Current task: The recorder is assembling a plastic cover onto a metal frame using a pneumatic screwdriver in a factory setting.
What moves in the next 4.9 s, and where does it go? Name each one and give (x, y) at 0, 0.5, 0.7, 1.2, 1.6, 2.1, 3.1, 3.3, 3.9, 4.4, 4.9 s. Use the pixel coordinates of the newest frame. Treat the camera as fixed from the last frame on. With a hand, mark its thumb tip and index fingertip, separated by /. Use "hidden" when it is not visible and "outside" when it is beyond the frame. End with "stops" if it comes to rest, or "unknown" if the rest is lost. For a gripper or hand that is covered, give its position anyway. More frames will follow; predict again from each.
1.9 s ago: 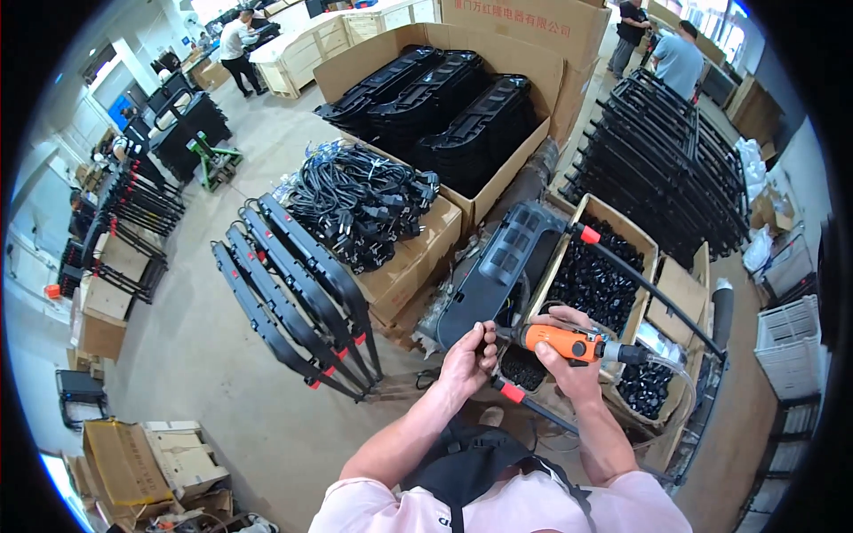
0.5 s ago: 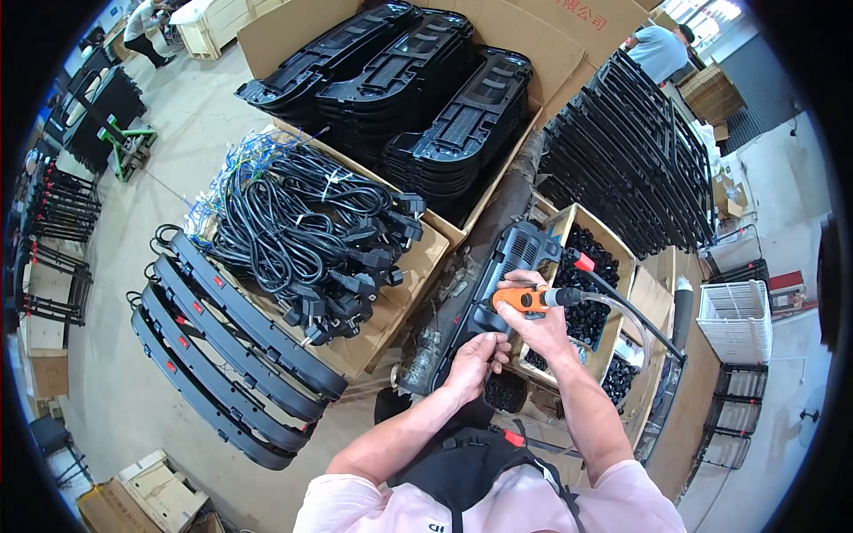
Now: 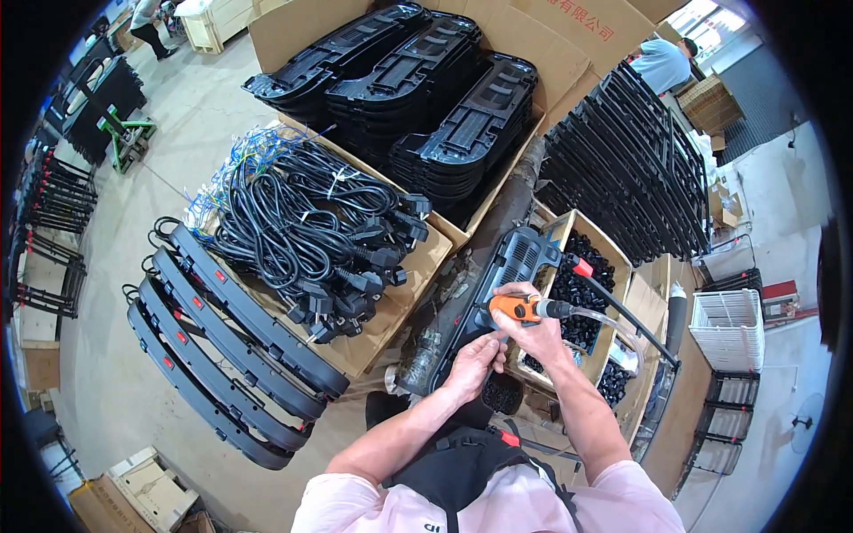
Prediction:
orange pneumatic screwdriver: (522, 309) (536, 316) (570, 357) (581, 420) (563, 441) (553, 444) (527, 450) (525, 447) (523, 443) (524, 441) (548, 448)
handful of small black screws: hidden hidden (481, 359) (495, 406) (484, 456) hidden hidden hidden hidden hidden (457, 437)
left hand: (495, 340)/(506, 336) (493, 335)/(505, 341) (477, 334)/(494, 339) (494, 382)/(509, 384) (481, 439)/(494, 441) (468, 408)/(476, 411) (475, 398)/(470, 393) (471, 398)/(471, 393) (453, 405)/(464, 406) (460, 431)/(469, 434) (459, 422)/(471, 418)
right hand: (497, 316)/(502, 295) (508, 319)/(518, 290) (539, 359)/(554, 326) (553, 424)/(568, 396) (540, 447)/(550, 423) (528, 451)/(537, 426) (505, 457)/(511, 434) (503, 455)/(506, 433) (501, 452)/(502, 432) (502, 452)/(503, 431) (520, 454)/(530, 428)

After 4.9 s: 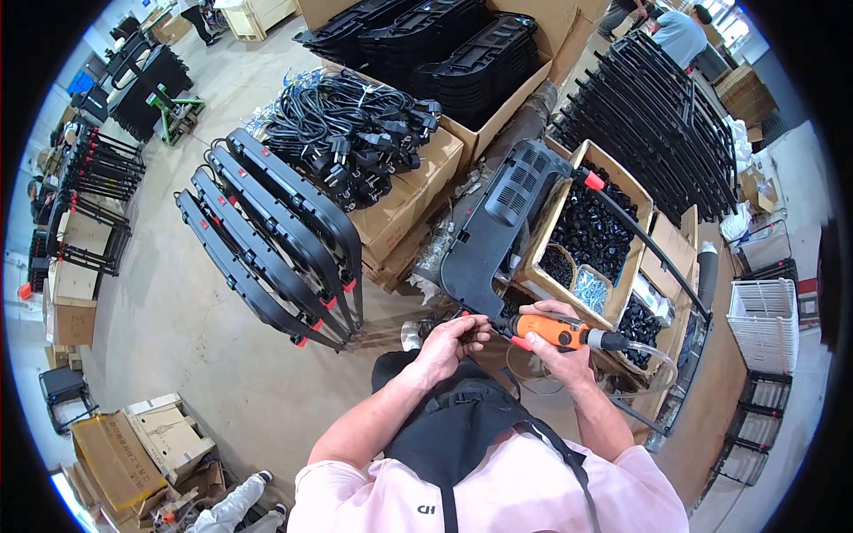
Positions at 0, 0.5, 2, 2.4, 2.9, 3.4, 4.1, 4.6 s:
orange pneumatic screwdriver: (560, 333) (549, 333) (499, 316) (499, 317) (530, 303) (531, 293) (510, 266) (485, 255)
handful of small black screws: (468, 337) (460, 340) hidden hidden hidden (458, 299) (466, 298) hidden
left hand: (471, 318)/(484, 318) (468, 318)/(479, 319) (472, 324)/(485, 331) (469, 328)/(475, 336) (457, 307)/(466, 313) (454, 267)/(465, 279) (459, 273)/(478, 280) (465, 287)/(476, 294)
right hand: (529, 337)/(538, 307) (520, 341)/(528, 309) (476, 321)/(479, 298) (475, 322)/(478, 300) (496, 308)/(506, 277) (496, 296)/(509, 266) (481, 268)/(492, 241) (460, 259)/(465, 238)

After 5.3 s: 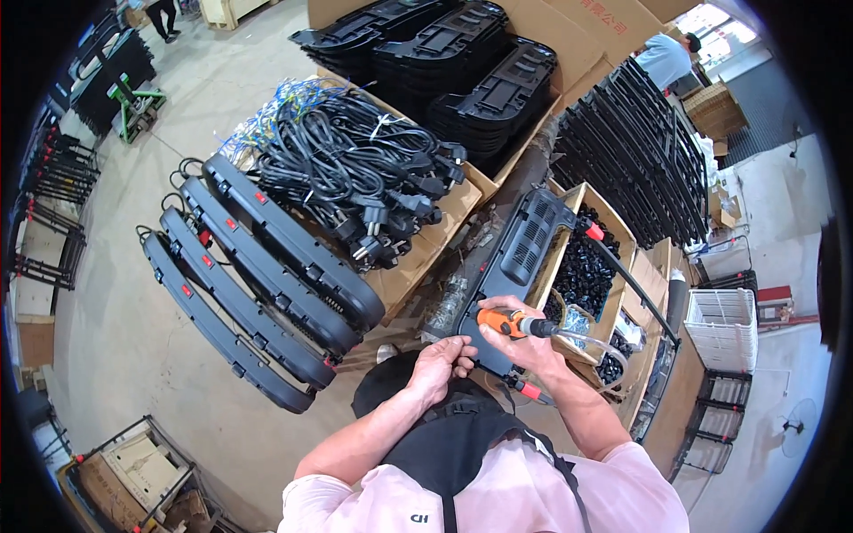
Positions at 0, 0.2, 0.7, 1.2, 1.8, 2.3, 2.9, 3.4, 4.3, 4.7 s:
orange pneumatic screwdriver: (510, 322) (516, 327) (621, 306) (634, 233) (611, 219) (608, 214) (624, 213) (608, 190) (592, 186) (605, 193)
handful of small black screws: hidden hidden (538, 305) (568, 298) (558, 278) (553, 253) (553, 236) (562, 250) (546, 249) (536, 234)
left hand: (458, 339)/(470, 342) (458, 325)/(469, 330) (538, 280)/(546, 286) (568, 280)/(575, 285) (561, 262)/(564, 265) (553, 233)/(559, 239) (547, 213)/(556, 217) (559, 231)/(568, 234) (545, 226)/(549, 230) (526, 212)/(536, 215)
right hand: (484, 329)/(488, 305) (494, 332)/(499, 303) (598, 307)/(607, 282) (620, 230)/(624, 214) (597, 219)/(599, 207) (595, 219)/(595, 208) (610, 214)/(609, 196) (595, 194)/(594, 178) (578, 193)/(578, 182) (589, 199)/(587, 178)

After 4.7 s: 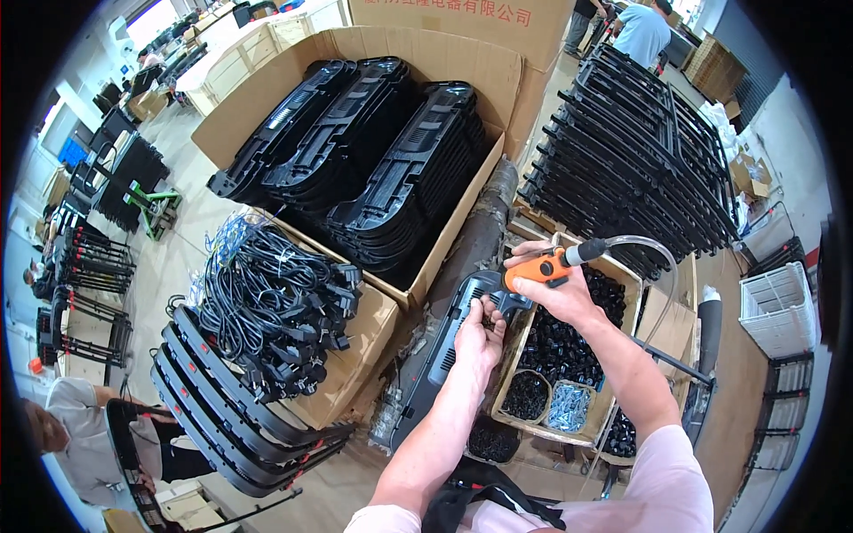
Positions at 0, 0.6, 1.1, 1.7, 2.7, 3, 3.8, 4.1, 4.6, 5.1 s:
orange pneumatic screwdriver: (544, 268) (516, 276) (489, 269) (482, 269) (650, 473) (645, 440) (604, 360) stops
handful of small black screws: (488, 321) (489, 320) (506, 386) (470, 435) hidden hidden hidden hidden hidden hidden
small black plastic part: hidden hidden hidden hidden hidden hidden hidden (538, 365) (521, 418) (518, 423)
left hand: (473, 299)/(486, 299) (466, 300)/(486, 295) (498, 363)/(515, 365) (468, 417)/(482, 420) (512, 429)/(506, 427) (542, 359)/(542, 343) (543, 337)/(541, 326) (538, 357)/(541, 361) (527, 419)/(525, 413) (516, 433)/(516, 423)
right hand: (517, 285)/(518, 252) (491, 290)/(493, 255) (470, 286)/(471, 266) (464, 284)/(471, 267) (630, 462)/(650, 441) (623, 433)/(636, 415) (581, 363)/(588, 356) (562, 413)/(561, 415) (570, 409)/(570, 407) (541, 427)/(542, 419)

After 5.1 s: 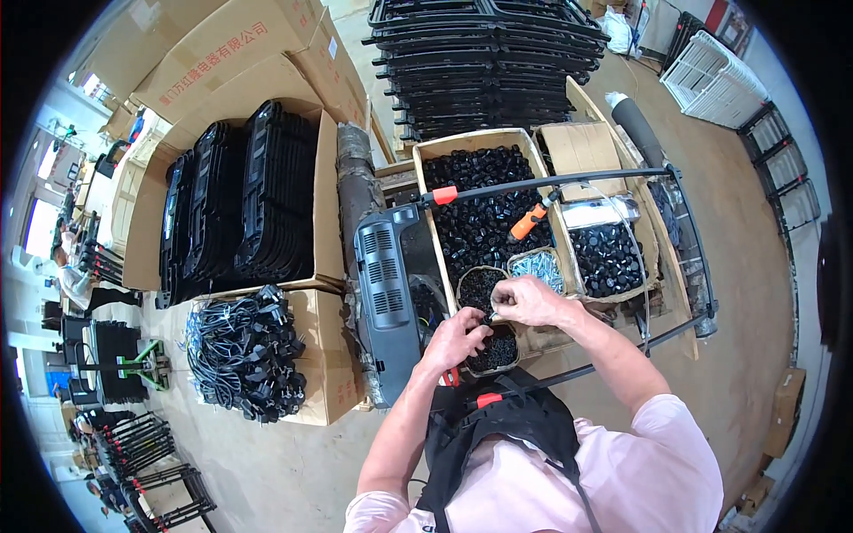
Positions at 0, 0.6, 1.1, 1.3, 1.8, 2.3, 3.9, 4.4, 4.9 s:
small black plastic part: (482, 320) (466, 336) (430, 352) (410, 354) hidden hidden hidden hidden hidden
left hand: (485, 329)/(483, 320) (461, 343)/(470, 340) (427, 355)/(439, 356) (417, 375)/(426, 371) (409, 398)/(425, 399) (408, 394)/(417, 384) (413, 332)/(439, 326) (439, 335)/(457, 331) (462, 317)/(474, 316)
right hand: (499, 310)/(499, 302) (477, 333)/(464, 327) (437, 364)/(427, 347) (416, 364)/(406, 349) (392, 370)/(380, 356) (392, 369)/(384, 358) (368, 267)/(360, 257) (376, 268)/(369, 263) (496, 299)/(491, 292)

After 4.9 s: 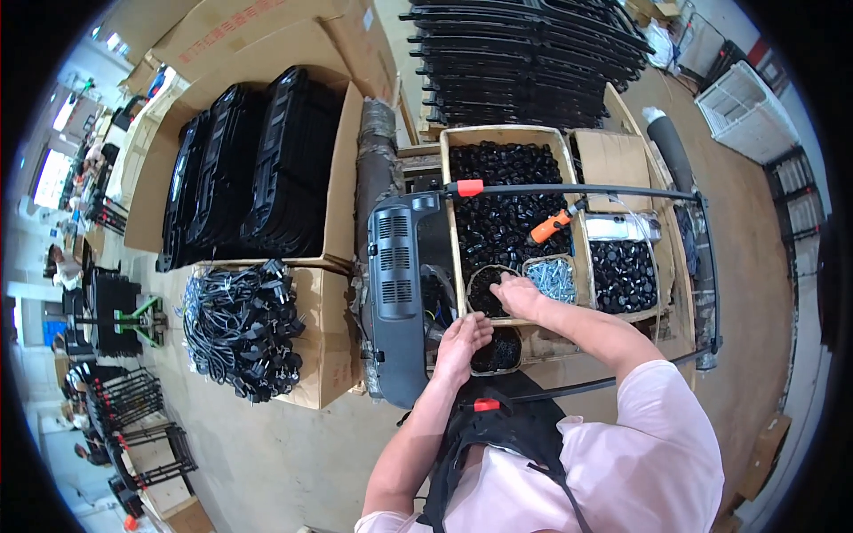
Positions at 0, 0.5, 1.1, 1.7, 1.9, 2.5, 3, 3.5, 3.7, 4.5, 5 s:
orange pneumatic screwdriver: (552, 225) (552, 225) (552, 225) (534, 223) (539, 225) (505, 260) (457, 266) (411, 237) (388, 224) (355, 222) (349, 220)
handful of small black screws: hidden hidden (485, 288) (497, 308) (494, 314) (454, 287) (433, 283) hidden hidden hidden hidden
left hand: (470, 315)/(481, 315) (479, 273)/(484, 279) (474, 273)/(490, 276) (494, 294)/(504, 289) (489, 295)/(500, 293) (437, 266)/(451, 265) (415, 264)/(427, 259) (423, 266)/(438, 260) (436, 279)/(449, 273) (417, 291)/(427, 285) (404, 289)/(416, 285)
right hand: (505, 300)/(501, 292) (495, 299)/(498, 299) (517, 269)/(515, 260) (517, 235)/(531, 223) (517, 236)/(531, 227) (490, 267)/(498, 232) (451, 274)/(461, 236) (409, 248)/(420, 211) (389, 237)/(395, 202) (366, 235)/(366, 205) (362, 236)/(362, 212)

